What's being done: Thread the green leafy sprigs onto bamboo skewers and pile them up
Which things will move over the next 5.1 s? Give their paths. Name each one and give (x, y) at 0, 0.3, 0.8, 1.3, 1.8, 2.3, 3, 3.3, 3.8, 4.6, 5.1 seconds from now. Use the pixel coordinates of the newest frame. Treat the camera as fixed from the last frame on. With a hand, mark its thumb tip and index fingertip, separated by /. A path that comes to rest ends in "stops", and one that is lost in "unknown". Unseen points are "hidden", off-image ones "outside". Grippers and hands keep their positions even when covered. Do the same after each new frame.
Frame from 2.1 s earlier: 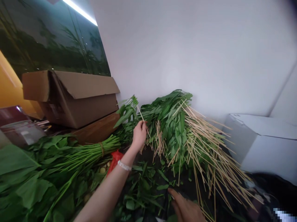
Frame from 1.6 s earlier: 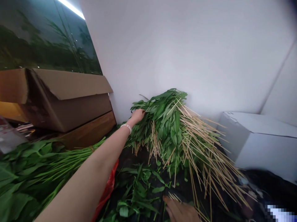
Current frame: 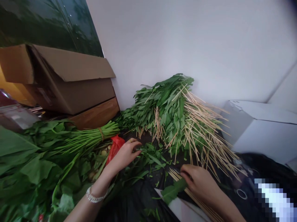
broad green leaf: (174, 191) (174, 191) (173, 176) (146, 134) stops
bamboo skewer: hidden hidden hidden hidden hidden (194, 186) (201, 185) (204, 188) (201, 188) (188, 179) (189, 179)
green leafy sprig: hidden hidden hidden hidden hidden (152, 165) (150, 174) (165, 169) (167, 169) (154, 179) (155, 179)
left hand: (141, 151)/(144, 147) (145, 163)/(148, 163) (169, 184)/(169, 184) (145, 145)/(145, 140) (138, 170)/(140, 172) (154, 167)/(158, 168) (159, 153)/(160, 148) (173, 171)/(176, 165) (174, 170)/(172, 168) (159, 158)/(159, 156) (162, 162)/(162, 157)
right hand: (184, 172)/(183, 177) (191, 179)/(185, 179) (183, 167)/(179, 167) (186, 178)/(186, 182) (184, 170)/(182, 174) (178, 173)/(176, 175) (181, 175)/(170, 159) (179, 174)/(173, 155) (176, 174)/(172, 157) (181, 173)/(172, 164) (182, 174)/(172, 165)

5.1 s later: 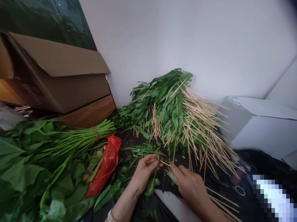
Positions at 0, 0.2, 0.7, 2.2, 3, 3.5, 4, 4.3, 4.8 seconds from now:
green leafy sprig: (153, 179) (152, 176) (152, 176) (160, 178) stops
green leafy sprig: hidden hidden hidden (144, 157) (151, 158) (143, 165) (151, 171) stops
left hand: (160, 161)/(160, 157) (159, 160)/(158, 157) (160, 160)/(159, 158) (137, 157)/(140, 153) (142, 152)/(140, 149) (143, 153)/(144, 149) (156, 164)/(154, 160) (158, 166)/(156, 162) (158, 166)/(156, 162)

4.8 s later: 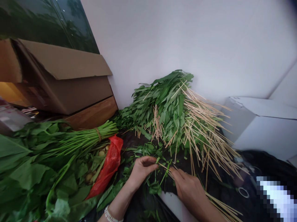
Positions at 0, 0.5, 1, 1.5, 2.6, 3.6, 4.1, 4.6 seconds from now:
bamboo skewer: (188, 183) (188, 184) (187, 186) (187, 184) (185, 184) (186, 186) (186, 187) (184, 189)
green leafy sprig: (162, 179) (162, 179) (162, 180) (163, 185) (162, 183) (162, 182) (162, 182) (159, 183)
green leafy sprig: (154, 173) (154, 174) (153, 177) (156, 181) stops
green leafy sprig: hidden hidden hidden (143, 155) (152, 162) (155, 167) (154, 169) (159, 172)
left hand: (159, 167)/(157, 162) (160, 168)/(158, 163) (160, 168)/(159, 168) (141, 150)/(144, 152) (154, 159)/(154, 156) (157, 165)/(158, 163) (158, 163)/(158, 163) (163, 171)/(162, 171)

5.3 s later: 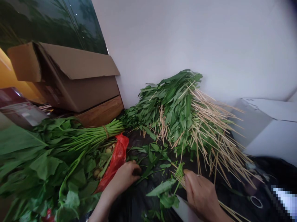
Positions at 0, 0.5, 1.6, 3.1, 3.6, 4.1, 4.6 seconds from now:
bamboo skewer: (198, 188) (194, 187) (194, 188) (193, 187) (194, 189) (192, 190) (201, 198)
green leafy sprig: (175, 191) (169, 180) (170, 179) (170, 178) (171, 178) (171, 179) (174, 201)
green leafy sprig: (165, 186) (165, 175) (166, 177) (166, 176) (166, 176) (166, 178) (169, 200)
green leafy sprig: (177, 174) (169, 171) (168, 172) (168, 171) (169, 172) (169, 173) (174, 192)
green leafy sprig: (143, 173) (148, 170) (156, 173) (156, 176) (156, 177) (158, 180) (169, 205)
left hand: (138, 176)/(141, 176) (156, 160)/(155, 159) (165, 163)/(164, 161) (164, 162)/(165, 164) (167, 164)/(166, 167) (170, 168)/(169, 174) (174, 157)/(174, 158)
right hand: (187, 178)/(182, 177) (183, 178)/(177, 175) (183, 178)/(175, 173) (184, 177)/(175, 171) (185, 180)/(175, 173) (184, 179)/(174, 174) (189, 194)/(186, 203)

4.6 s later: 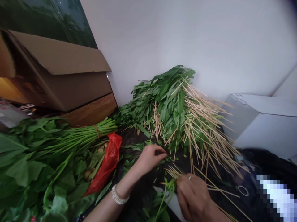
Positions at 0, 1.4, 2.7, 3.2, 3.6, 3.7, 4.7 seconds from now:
bamboo skewer: (192, 194) (188, 178) (187, 181) (186, 181) (183, 185) (184, 185) (183, 183)
green leafy sprig: (166, 199) (164, 169) (165, 170) (165, 170) (161, 175) stops
green leafy sprig: (161, 198) (160, 170) (160, 172) (160, 172) (157, 176) stops
green leafy sprig: (166, 189) (163, 164) (163, 167) (162, 167) (159, 171) stops
green leafy sprig: (161, 204) (154, 171) (155, 173) (154, 172) (149, 173) (149, 173) (152, 174)
green leafy sprig: (163, 160) (158, 159) (159, 163) (157, 162) (154, 168) stops
left hand: (167, 155)/(167, 155) (163, 156)/(163, 154) (165, 158)/(164, 160) (158, 152)/(160, 157) (153, 153)/(157, 147) (151, 152)/(155, 146) (157, 153)/(160, 152)
right hand: (180, 191)/(178, 199) (176, 169)/(171, 170) (176, 170)/(170, 171) (176, 172)/(171, 174) (174, 178)/(170, 181) (174, 178)/(169, 182) (174, 177)/(169, 179)

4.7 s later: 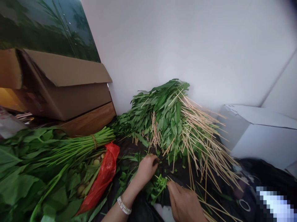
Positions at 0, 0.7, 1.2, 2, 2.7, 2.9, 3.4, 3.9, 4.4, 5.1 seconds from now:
bamboo skewer: (183, 197) (187, 192) (187, 189) (186, 190) (185, 198) (185, 197) (185, 195) (185, 193) (185, 193) (184, 197)
green leafy sprig: (160, 188) (164, 182) (164, 181) (160, 179) (158, 185) (158, 183) (159, 182) (160, 181) (160, 181) (158, 184)
green leafy sprig: (155, 189) (158, 184) (159, 183) (156, 181) (154, 186) (155, 185) (155, 183) (156, 183) (156, 183) (154, 186)
green leafy sprig: (158, 184) (161, 178) (161, 177) (159, 176) (156, 181) (156, 179) (157, 178) (158, 177) (158, 177) (157, 179)
small green sprig: (156, 162) (158, 167) (159, 170) (159, 168) (156, 174) (156, 173) (157, 172) (157, 172) (157, 172) (156, 174)
small green sprig: hidden hidden hidden hidden (157, 154) (157, 154) (156, 163) (155, 166) (156, 168) (155, 171)
left hand: (156, 164)/(159, 163) (161, 164)/(161, 162) (163, 167)/(162, 166) (162, 165)/(161, 165) (160, 155)/(158, 154) (159, 159)/(159, 157) (158, 162)/(158, 160) (158, 164)/(158, 162) (159, 166)/(159, 164) (148, 156)/(150, 157)
right hand: (174, 191)/(168, 193) (176, 182)/(171, 185) (176, 181)/(172, 183) (175, 182)/(169, 181) (174, 188)/(168, 188) (175, 186)/(168, 185) (175, 185)/(169, 184) (175, 183)/(170, 182) (175, 183)/(170, 182) (173, 187)/(169, 188)

